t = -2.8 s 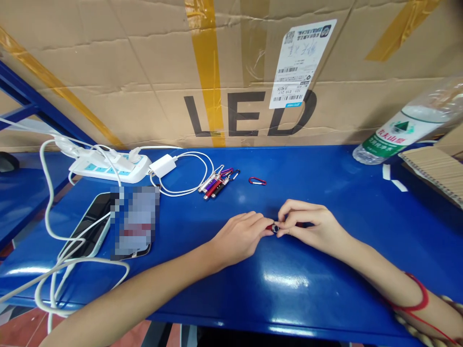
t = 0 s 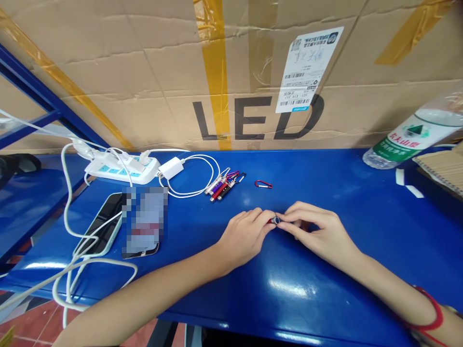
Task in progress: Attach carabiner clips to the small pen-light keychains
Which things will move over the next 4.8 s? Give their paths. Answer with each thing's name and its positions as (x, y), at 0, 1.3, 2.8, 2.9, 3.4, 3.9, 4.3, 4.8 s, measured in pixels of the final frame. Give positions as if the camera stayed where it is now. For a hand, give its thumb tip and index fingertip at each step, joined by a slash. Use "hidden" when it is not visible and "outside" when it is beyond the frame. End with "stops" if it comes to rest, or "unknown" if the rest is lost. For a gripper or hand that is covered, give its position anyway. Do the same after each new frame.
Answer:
red pen-light keychain: (273, 221) (274, 226) (272, 221) (268, 219) (272, 230) (271, 225) (269, 222) (275, 228)
left hand: (272, 223)/(274, 222) (276, 229)/(277, 226) (272, 223)/(281, 229) (270, 222)/(278, 228) (276, 233)/(284, 237) (271, 228)/(275, 223) (272, 224)/(274, 221) (274, 230)/(279, 229)
right hand: (280, 225)/(278, 226) (277, 223)/(294, 237) (283, 220)/(280, 225) (281, 219)/(281, 224) (279, 237)/(287, 234) (271, 226)/(286, 230) (273, 223)/(285, 228) (276, 231)/(295, 232)

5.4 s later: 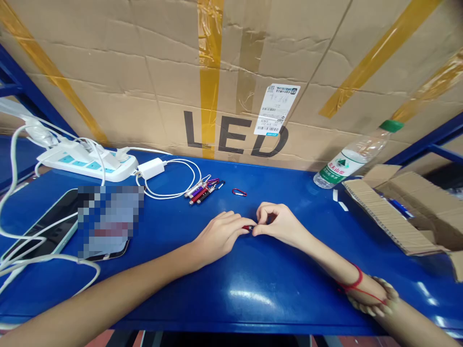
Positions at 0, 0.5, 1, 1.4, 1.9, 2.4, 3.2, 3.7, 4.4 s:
red pen-light keychain: (247, 227) (242, 223) (241, 227) (240, 221) (239, 218) (243, 219) (244, 225) (229, 205) (232, 208)
red carabiner clip: (239, 192) (239, 192) (239, 192) (239, 192) (239, 192) (239, 192) (239, 192) (237, 192) (248, 202)
left hand: (246, 228)/(254, 228) (246, 224)/(252, 226) (245, 229)/(242, 232) (241, 222)/(240, 228) (242, 220)/(248, 217) (242, 221)/(249, 222) (242, 229)/(250, 228) (232, 206)/(239, 208) (235, 207)/(236, 216)
right hand: (246, 231)/(266, 229) (261, 221)/(251, 223) (251, 229)/(257, 230) (240, 219)/(255, 229) (243, 218)/(254, 222) (246, 222)/(255, 221) (245, 228)/(236, 206) (237, 195)/(237, 191) (251, 206)/(249, 205)

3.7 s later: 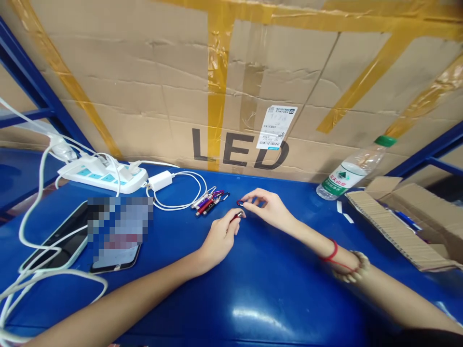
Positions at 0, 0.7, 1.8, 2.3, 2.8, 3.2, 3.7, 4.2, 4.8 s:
red pen-light keychain: (236, 217) (239, 219) (240, 232) (243, 240) (244, 245) (243, 243) (247, 249) (258, 245) (255, 244)
red carabiner clip: (242, 203) (255, 214) (249, 235) (254, 226) (251, 231) (250, 232) (253, 244) hidden hidden
left hand: (239, 217)/(245, 219) (242, 218)/(243, 228) (249, 230)/(244, 237) (264, 250)/(248, 244) (267, 258)/(243, 248) (267, 252)/(242, 250) (267, 264)/(254, 260) (258, 246)/(259, 254) (254, 247)/(259, 247)
right hand: (243, 207)/(242, 203) (257, 218)/(254, 217) (252, 240)/(248, 236) (263, 232)/(253, 220) (260, 237)/(246, 226) (259, 239)/(246, 226) (258, 246)/(251, 245) (263, 248)/(264, 247) (254, 246)/(260, 229)

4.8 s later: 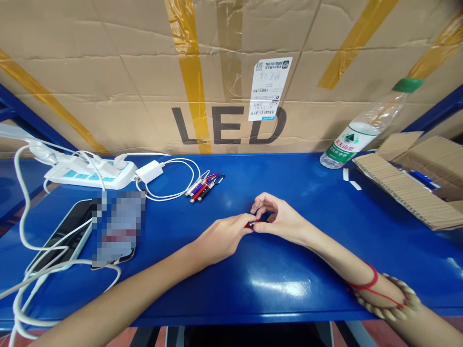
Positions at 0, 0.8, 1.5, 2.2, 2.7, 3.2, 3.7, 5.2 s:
red pen-light keychain: (250, 225) (248, 218) (250, 217) (244, 214) (249, 220) (254, 226) (245, 219) (249, 217)
red carabiner clip: hidden (252, 226) (253, 225) hidden hidden hidden (268, 220) (271, 218)
left hand: (249, 228)/(255, 227) (247, 219)/(253, 221) (248, 220)/(258, 214) (248, 222)/(257, 228) (246, 225)/(240, 212) (240, 217)/(237, 210) (220, 193)/(226, 194) (224, 197)/(228, 195)
right hand: (249, 227)/(255, 210) (254, 218)/(253, 225) (254, 218)/(262, 221) (246, 215)/(238, 192) (241, 224)/(233, 241) (238, 230)/(240, 245) (244, 220)/(240, 226) (245, 218)/(239, 222)

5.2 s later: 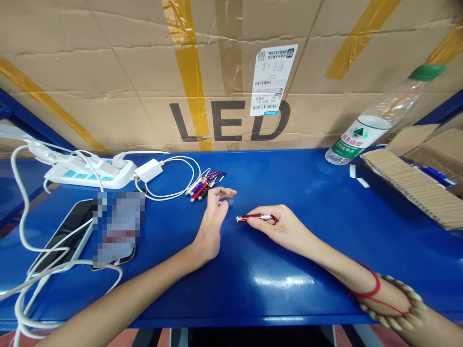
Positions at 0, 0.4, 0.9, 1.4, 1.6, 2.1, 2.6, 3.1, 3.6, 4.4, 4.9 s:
red pen-light keychain: (250, 218) (252, 218) (259, 203) (277, 167) stops
red carabiner clip: (273, 220) (274, 220) (277, 209) (288, 190) (292, 184) (299, 171) stops
black pen-light keychain: (207, 191) (207, 191) (207, 191) (207, 191) (207, 191) (207, 191) (224, 198) (243, 205) (249, 208) (257, 217) (255, 216)
left hand: (225, 198)/(228, 194) (225, 198)/(228, 195) (226, 197)/(229, 195) (230, 205)/(234, 198) (232, 208)/(236, 200) (228, 210)/(235, 204) (230, 213)/(233, 208) (241, 211)/(246, 211) (246, 214)/(250, 210) (226, 199)/(234, 197) (230, 200)/(238, 199)
right hand: (246, 219)/(241, 223) (247, 218)/(241, 223) (255, 204)/(250, 206) (281, 170)/(277, 167) (279, 170)/(278, 166) (220, 192)/(205, 185) (229, 199)/(225, 199) (251, 212)/(242, 212) (251, 214)/(247, 220) (249, 220)/(244, 218) (251, 220)/(244, 215)

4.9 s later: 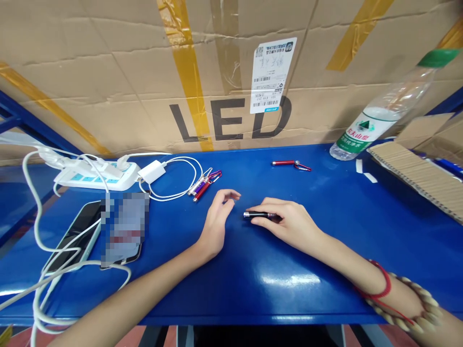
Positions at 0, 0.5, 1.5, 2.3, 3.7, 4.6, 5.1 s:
black pen-light keychain: (258, 214) (259, 213) (260, 214) (260, 215) (261, 216) (263, 218) (252, 223)
left hand: (231, 199)/(239, 198) (232, 199)/(241, 200) (233, 200)/(242, 202) (234, 199)/(243, 203) (233, 200)/(243, 204) (251, 213)/(259, 212) (258, 224)/(267, 213)
right hand: (253, 218)/(246, 213) (255, 215)/(246, 210) (255, 216)/(245, 211) (255, 217)/(247, 212) (254, 222)/(250, 216) (253, 224)/(248, 203) (255, 227)/(247, 190)

